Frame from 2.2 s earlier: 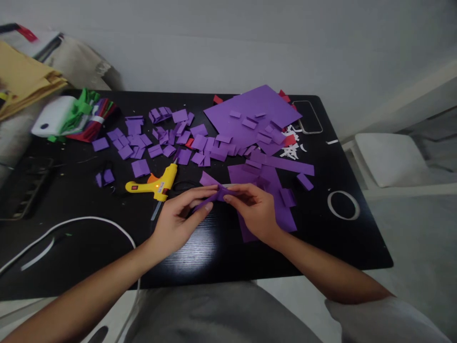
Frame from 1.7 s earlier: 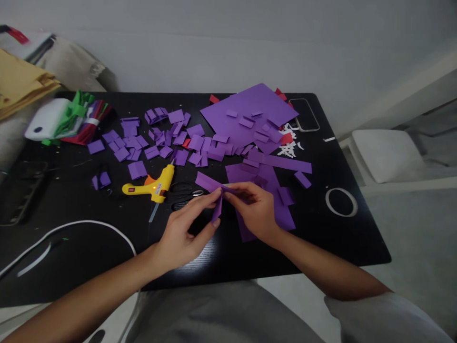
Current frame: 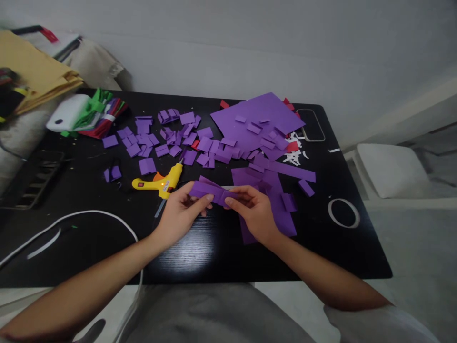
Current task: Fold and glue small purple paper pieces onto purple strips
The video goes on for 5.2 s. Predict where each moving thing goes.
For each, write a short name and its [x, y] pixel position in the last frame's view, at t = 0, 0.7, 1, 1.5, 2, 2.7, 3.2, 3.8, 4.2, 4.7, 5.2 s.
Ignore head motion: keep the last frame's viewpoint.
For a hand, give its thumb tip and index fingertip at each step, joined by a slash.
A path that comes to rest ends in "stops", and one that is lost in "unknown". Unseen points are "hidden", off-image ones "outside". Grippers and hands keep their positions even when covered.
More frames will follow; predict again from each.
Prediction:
folded purple paper strip: [212, 191] [207, 203] [217, 203] [220, 204] [220, 208] [219, 194] [221, 198] [221, 199] [220, 200] [218, 203] [207, 199]
left hand: [216, 195]/[209, 200] [209, 203]/[200, 166] [211, 205]/[208, 173] [214, 206]/[217, 203] [209, 205]/[216, 204] [217, 205]/[218, 203] [217, 205]/[219, 202] [218, 205]/[220, 204] [217, 203]/[218, 203] [218, 209]/[218, 206] [207, 192]/[205, 195]
right hand: [224, 200]/[228, 192] [225, 209]/[223, 196] [218, 212]/[223, 208] [222, 206]/[228, 204] [222, 207]/[226, 205] [224, 205]/[222, 199] [225, 201]/[225, 201] [226, 200]/[225, 202] [226, 200]/[228, 200] [222, 206]/[224, 208] [224, 203]/[228, 205]

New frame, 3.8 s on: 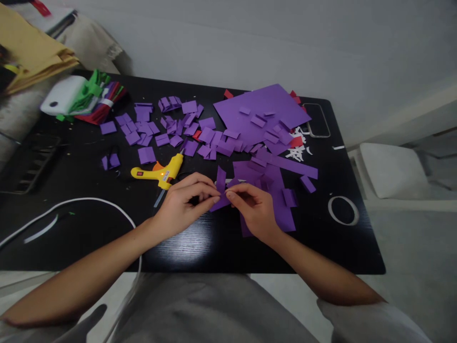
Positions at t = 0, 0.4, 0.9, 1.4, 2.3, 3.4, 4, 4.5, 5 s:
folded purple paper strip: [221, 191] [220, 192] [219, 195] [207, 191] [221, 193] [222, 186] [221, 181] [221, 181] [219, 185]
left hand: [218, 197]/[220, 196] [218, 195]/[218, 195] [218, 200]/[219, 198] [208, 183]/[205, 186] [214, 197]/[216, 191] [219, 199]/[220, 192] [216, 195]/[216, 175] [214, 193]/[212, 185] [218, 195]/[208, 181]
right hand: [226, 193]/[226, 194] [227, 193]/[229, 192] [222, 198]/[224, 200] [225, 195]/[229, 197] [225, 195]/[227, 194] [223, 199]/[224, 194] [223, 197]/[235, 178] [222, 197]/[228, 188] [222, 198]/[229, 188]

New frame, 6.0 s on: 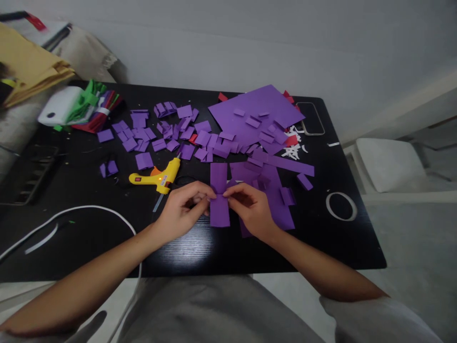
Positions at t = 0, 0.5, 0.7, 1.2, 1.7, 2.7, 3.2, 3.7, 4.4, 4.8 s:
left hand: [208, 198]/[214, 199] [215, 201]/[214, 194] [216, 201]/[215, 191] [214, 201]/[217, 194] [218, 211]/[222, 206] [216, 200]/[212, 197] [216, 200]/[214, 195] [215, 200]/[215, 195] [216, 197]/[208, 189] [217, 195]/[207, 193]
right hand: [224, 198]/[225, 198] [220, 200]/[224, 194] [221, 200]/[223, 192] [224, 198]/[223, 193] [222, 199]/[224, 189] [223, 197]/[225, 190] [224, 196]/[227, 190] [223, 197]/[227, 189] [222, 200]/[225, 183] [226, 197]/[225, 181]

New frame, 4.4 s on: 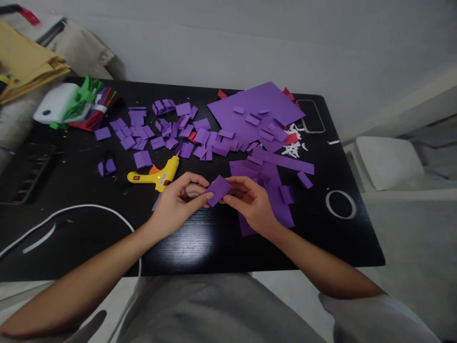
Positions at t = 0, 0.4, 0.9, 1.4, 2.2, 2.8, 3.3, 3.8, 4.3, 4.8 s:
folded purple paper strip: [218, 191] [218, 192] [218, 196] [215, 201] [219, 209] [220, 211] [217, 206] stops
left hand: [215, 196]/[208, 188] [216, 193]/[206, 192] [212, 194]/[210, 195] [215, 195]/[207, 193] [210, 198]/[214, 196] [209, 200]/[216, 201] [215, 199]/[216, 193] [215, 198]/[215, 198] stops
right hand: [222, 198]/[224, 182] [226, 196]/[225, 179] [228, 190]/[223, 181] [224, 194]/[222, 186] [222, 198]/[223, 197] stops

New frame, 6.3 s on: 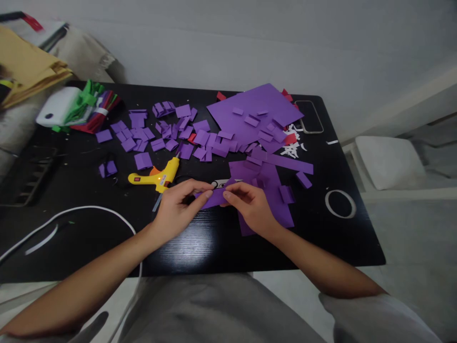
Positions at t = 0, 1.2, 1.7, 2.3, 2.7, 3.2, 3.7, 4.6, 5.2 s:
folded purple paper strip: [216, 197] [216, 197] [216, 195] [216, 196] [215, 194] [215, 191] [221, 193] [214, 214] [213, 216]
left hand: [210, 193]/[213, 188] [212, 195]/[209, 187] [209, 192]/[208, 191] [207, 191]/[207, 192] [206, 189]/[206, 190] [206, 188]/[205, 190] [214, 199]/[211, 201] [213, 200]/[212, 202] [213, 201]/[212, 205]
right hand: [222, 194]/[224, 194] [221, 195]/[223, 191] [223, 193]/[225, 189] [223, 192]/[226, 191] [221, 196]/[224, 191] [222, 192]/[226, 191] [226, 187]/[228, 188] [217, 202]/[217, 204] [218, 204]/[218, 206]

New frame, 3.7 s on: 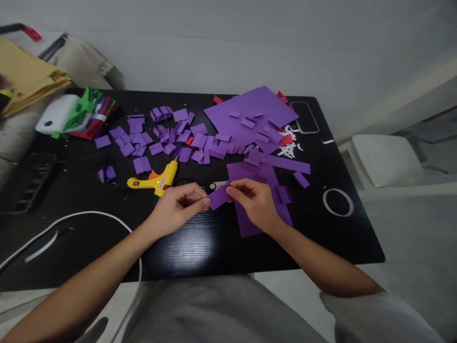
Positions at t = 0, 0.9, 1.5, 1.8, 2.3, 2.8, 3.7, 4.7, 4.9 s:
folded purple paper strip: [219, 195] [213, 216] [211, 218] [211, 218] [211, 217] [213, 214] [220, 208] [208, 208] [212, 200]
left hand: [212, 201]/[209, 203] [211, 202]/[211, 204] [211, 203]/[211, 207] [212, 202]/[211, 206] [213, 201]/[211, 205] [211, 200]/[210, 202] [209, 194]/[215, 192] [202, 195]/[207, 195] [201, 201]/[212, 202]
right hand: [224, 189]/[226, 189] [215, 204]/[216, 206] [216, 206]/[216, 208] [218, 204]/[218, 206] [217, 204]/[218, 205] [219, 199]/[220, 203] [219, 198]/[218, 191] [217, 207]/[212, 198] [222, 196]/[214, 196]

